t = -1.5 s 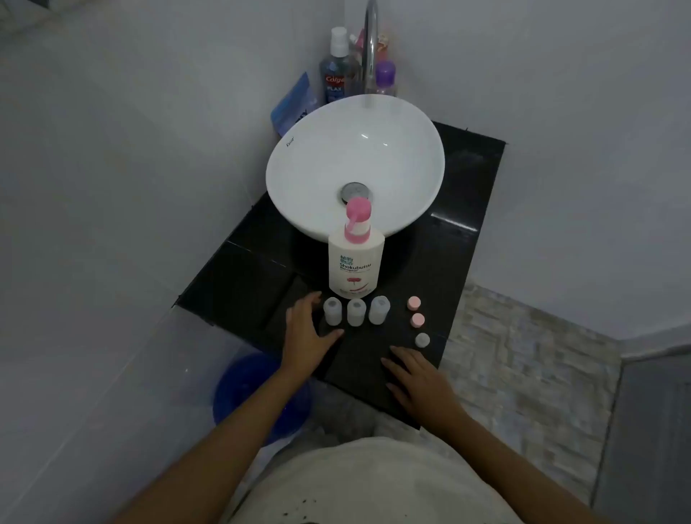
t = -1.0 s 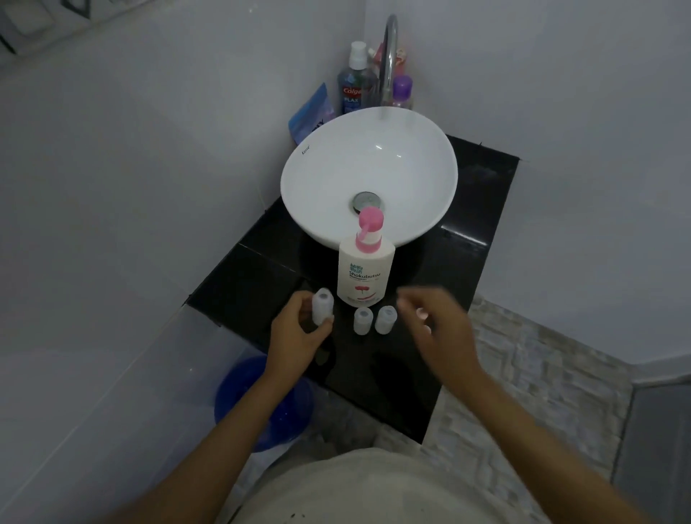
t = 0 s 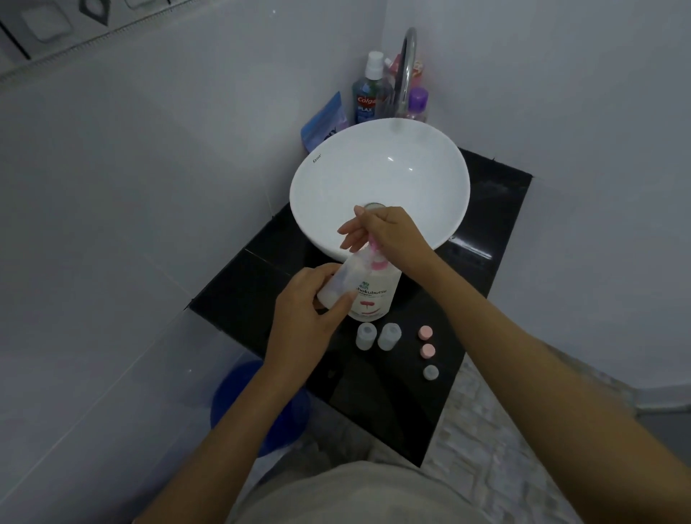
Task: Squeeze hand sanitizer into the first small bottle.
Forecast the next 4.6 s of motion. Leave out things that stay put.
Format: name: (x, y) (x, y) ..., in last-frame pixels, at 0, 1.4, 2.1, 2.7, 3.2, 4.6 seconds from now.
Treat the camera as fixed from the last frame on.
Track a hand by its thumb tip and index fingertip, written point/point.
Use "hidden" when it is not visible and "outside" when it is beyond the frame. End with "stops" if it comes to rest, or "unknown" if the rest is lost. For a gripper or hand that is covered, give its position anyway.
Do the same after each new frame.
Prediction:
small translucent bottle: (343, 280) (334, 276) (331, 271) (332, 269) (331, 270) (329, 261)
left hand: (354, 290)/(345, 264) (340, 288)/(334, 255) (338, 283)/(332, 249) (338, 281)/(331, 246) (340, 283)/(334, 247) (334, 271)/(331, 238)

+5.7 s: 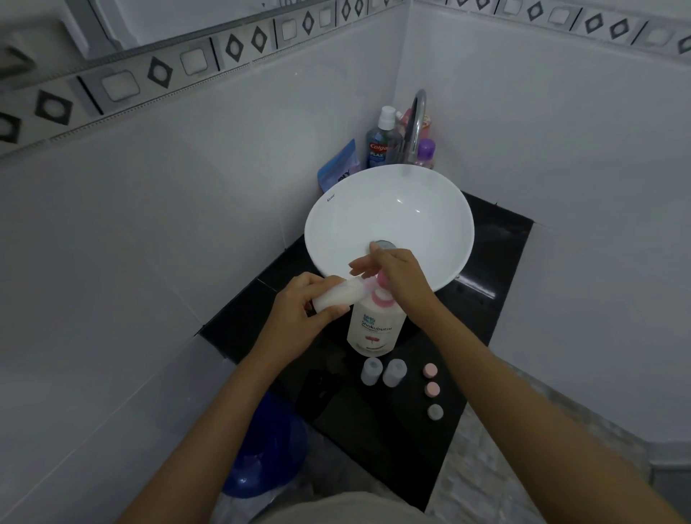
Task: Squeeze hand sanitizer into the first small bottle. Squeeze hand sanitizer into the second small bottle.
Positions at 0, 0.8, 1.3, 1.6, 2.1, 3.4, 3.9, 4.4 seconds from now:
small translucent bottle: (340, 294) (342, 296) (343, 298) (337, 300) (344, 298) (348, 370) stops
small translucent bottle: (371, 371) (371, 371) (371, 371) (371, 371) (371, 371) (371, 371) (372, 370) (352, 332)
left hand: (343, 305)/(344, 274) (348, 310)/(340, 274) (349, 308)/(339, 276) (339, 311)/(332, 280) (348, 309)/(340, 281) (351, 385)/(348, 356) (381, 380)/(367, 355) (365, 339)/(351, 324)

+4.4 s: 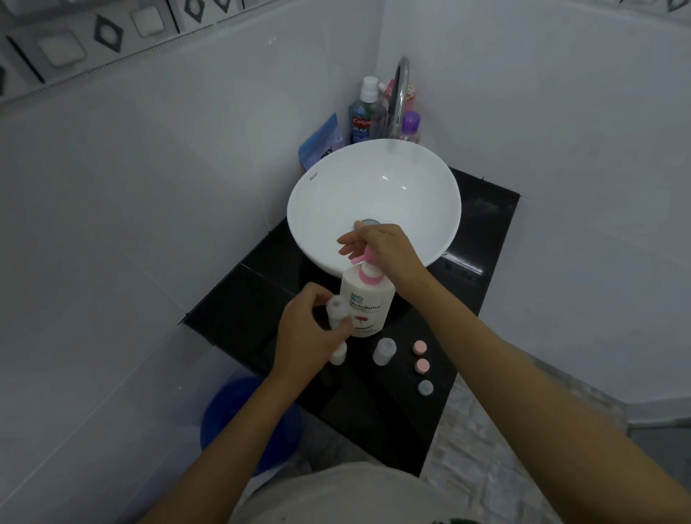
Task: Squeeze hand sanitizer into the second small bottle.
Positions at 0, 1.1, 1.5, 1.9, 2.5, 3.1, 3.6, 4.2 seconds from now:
small translucent bottle: (338, 313) (330, 276) stops
left hand: (352, 319)/(338, 305) (354, 284)/(339, 256) (353, 287)/(344, 257) (351, 285)/(343, 257) (350, 285)/(345, 256) (351, 285)/(345, 258) (352, 283)/(347, 253) (352, 283)/(347, 251)

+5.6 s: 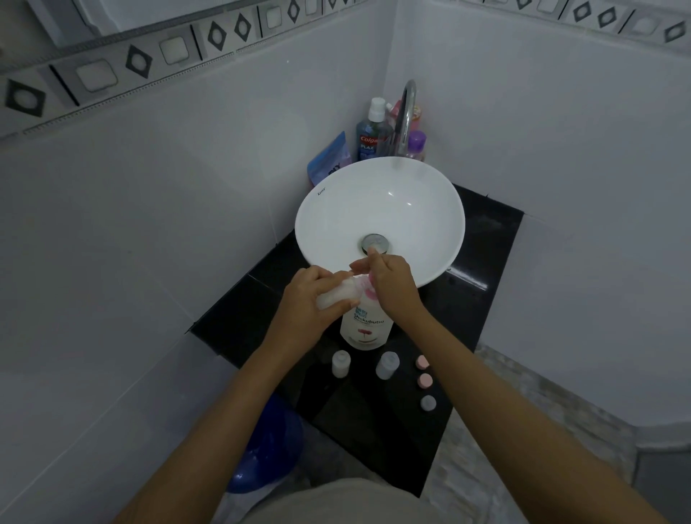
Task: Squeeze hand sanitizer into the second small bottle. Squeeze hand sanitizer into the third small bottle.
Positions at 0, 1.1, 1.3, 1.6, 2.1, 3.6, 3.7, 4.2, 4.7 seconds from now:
small translucent bottle: (338, 293) (335, 291) (328, 298) (352, 349) (368, 362) (364, 366) stops
small translucent bottle: (387, 365) (387, 365) (387, 365) (387, 365) (387, 365) (358, 353) (334, 335) (328, 296) (330, 293)
left hand: (356, 299)/(350, 268) (350, 298)/(344, 270) (342, 306)/(334, 280) (362, 358)/(359, 326) (373, 368)/(375, 348) (368, 366)/(361, 344) (345, 344)/(342, 324) (345, 297)/(338, 274) (348, 296)/(341, 270)
right hand: (374, 248)/(351, 267) (372, 244)/(350, 265) (371, 244)/(350, 265) (372, 244)/(351, 265) (371, 246)/(352, 267) (365, 247)/(349, 257) (361, 244)/(350, 249) (363, 245)/(348, 259) (366, 238)/(346, 260)

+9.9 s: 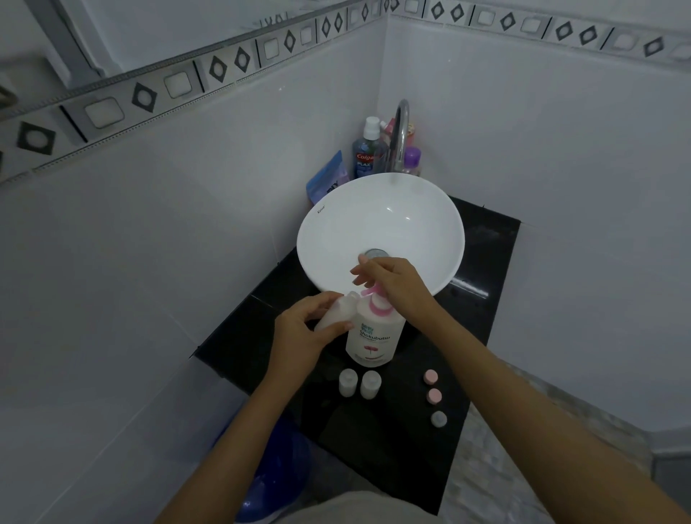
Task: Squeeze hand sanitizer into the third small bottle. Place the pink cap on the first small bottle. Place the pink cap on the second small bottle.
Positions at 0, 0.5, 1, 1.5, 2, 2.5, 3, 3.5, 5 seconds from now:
small translucent bottle: (338, 312) (324, 309) (332, 354) (334, 373) (365, 377) (371, 380) (371, 379) (373, 381) (395, 385)
small pink cap: (431, 377) (431, 377) (431, 377) (428, 374) (412, 373) (413, 379) (414, 380) (414, 380) (400, 377)
left hand: (351, 323)/(340, 292) (338, 318)/(329, 291) (339, 359)/(337, 329) (338, 373)/(339, 351) (371, 383)/(374, 361) (380, 381)/(383, 361) (381, 381)/(384, 362) (383, 386)/(386, 365) (379, 389)/(375, 354)
right hand: (361, 254)/(350, 272) (391, 232)/(375, 246) (427, 339)/(429, 344) (430, 369)/(434, 370) (410, 379)/(405, 355) (409, 356)/(404, 366) (411, 370)/(409, 367) (412, 381)/(410, 366) (399, 377)/(397, 368)

